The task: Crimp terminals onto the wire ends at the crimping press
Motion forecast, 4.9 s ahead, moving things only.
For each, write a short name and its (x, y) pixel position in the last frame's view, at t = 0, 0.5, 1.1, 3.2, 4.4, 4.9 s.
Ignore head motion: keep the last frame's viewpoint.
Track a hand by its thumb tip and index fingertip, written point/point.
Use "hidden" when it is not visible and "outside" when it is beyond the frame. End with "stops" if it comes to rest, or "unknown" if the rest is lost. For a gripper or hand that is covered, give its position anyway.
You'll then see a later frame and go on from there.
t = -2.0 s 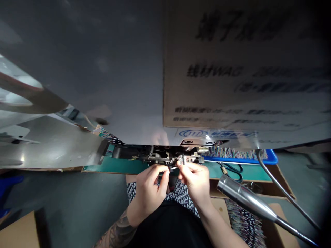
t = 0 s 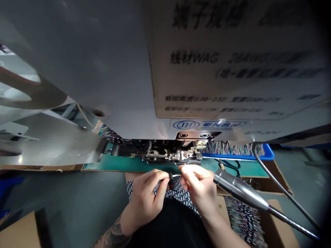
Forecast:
short multicolored wire harness: (171, 176) (171, 184) (172, 185) (182, 186) (184, 191) (183, 191)
left hand: (165, 178)/(169, 179) (163, 187)/(170, 188) (163, 187)/(169, 188) (178, 193)/(185, 173) (182, 200)/(193, 177) (182, 200)/(195, 174)
right hand: (181, 165)/(178, 169) (181, 171)/(179, 178) (181, 172)/(180, 177) unknown

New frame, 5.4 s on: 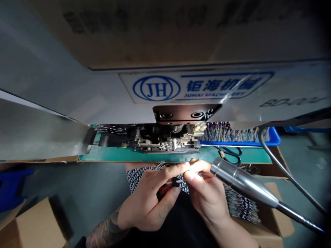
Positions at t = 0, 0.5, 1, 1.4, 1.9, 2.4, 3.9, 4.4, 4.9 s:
short multicolored wire harness: (175, 182) (175, 181) (175, 180) (172, 176) (171, 174) (171, 176) (169, 177) (157, 173) (153, 178)
left hand: (175, 189)/(188, 163) (175, 188)/(189, 164) (175, 188)/(186, 163) (174, 177)/(178, 174) (173, 176)/(175, 179) (171, 176)/(175, 178) (175, 182)/(171, 180) (168, 170)/(172, 174) (166, 171)/(168, 176)
right hand: (186, 171)/(186, 176) (186, 170)/(184, 174) (185, 170)/(185, 173) (179, 169)/(178, 168) (182, 169)/(174, 172) (183, 158)/(178, 167) (174, 170)/(177, 177) (224, 155)/(221, 153) unknown

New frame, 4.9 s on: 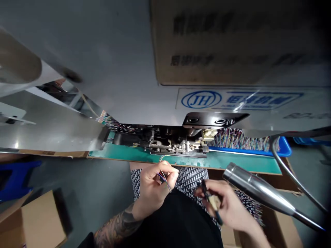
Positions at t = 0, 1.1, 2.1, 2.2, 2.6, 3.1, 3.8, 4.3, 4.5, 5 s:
short multicolored wire harness: (162, 178) (164, 187) (164, 187) (164, 187) (165, 186) (165, 187) (164, 190) (157, 188) (158, 188) (160, 189)
dark-handled scissors: hidden (192, 203) (189, 202) (190, 202) (189, 200) (189, 200) (180, 202) (182, 198) (182, 198) (185, 200)
left hand: (175, 172)/(178, 177) (174, 176)/(178, 178) (173, 177)/(177, 178) (174, 177)/(178, 179) (174, 177)/(178, 179) (173, 178)/(178, 179) (168, 177)/(173, 178) (167, 179)/(171, 180) stops

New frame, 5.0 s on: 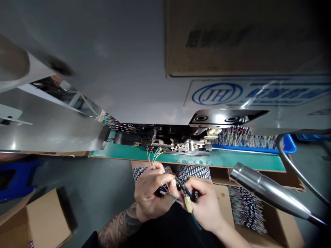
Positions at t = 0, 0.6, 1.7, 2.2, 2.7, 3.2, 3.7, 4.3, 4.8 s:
short multicolored wire harness: (163, 189) (160, 187) (163, 188) (172, 183) (178, 172) (180, 167) (179, 159) stops
dark-handled scissors: (189, 200) (189, 201) (195, 198) (220, 178) (245, 158) stops
left hand: (170, 179)/(175, 181) (170, 178)/(174, 180) (173, 178)/(177, 180) (172, 192)/(183, 181) (172, 173)/(181, 171) (175, 168)/(182, 167) (176, 161)/(179, 163) stops
right hand: (174, 193)/(192, 201) (179, 191)/(192, 199) (183, 185)/(199, 199) unknown

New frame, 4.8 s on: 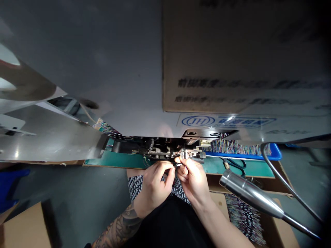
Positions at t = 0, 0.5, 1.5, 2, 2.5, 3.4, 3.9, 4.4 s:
short multicolored wire harness: (175, 166) (172, 177) (180, 189) (180, 191) (179, 189) (183, 195) (180, 190) (173, 181)
left hand: (171, 167)/(174, 170) (168, 176)/(170, 179) (185, 201)/(187, 176) (183, 200)/(185, 174) (181, 196)/(183, 171) (190, 208)/(194, 180) (180, 196)/(182, 170) (177, 183)/(176, 182)
right hand: (179, 156)/(180, 165) (179, 172)/(175, 171) (187, 181)/(186, 188) (188, 183)/(185, 181) (189, 184)/(186, 184) (191, 184)/(192, 194) (187, 189)/(183, 183) unknown

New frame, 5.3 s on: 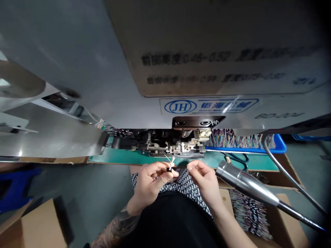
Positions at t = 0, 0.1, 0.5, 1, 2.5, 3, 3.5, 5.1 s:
short multicolored wire harness: (170, 169) (171, 170) (177, 173) (176, 173) (177, 184) (173, 189) (174, 188) (162, 170)
left hand: (172, 172)/(172, 169) (176, 175)/(173, 169) (179, 175)/(177, 172) (177, 172)/(175, 177) (177, 180)/(178, 179) (180, 180)/(175, 176) (180, 180)/(175, 178) (167, 170)/(170, 162)

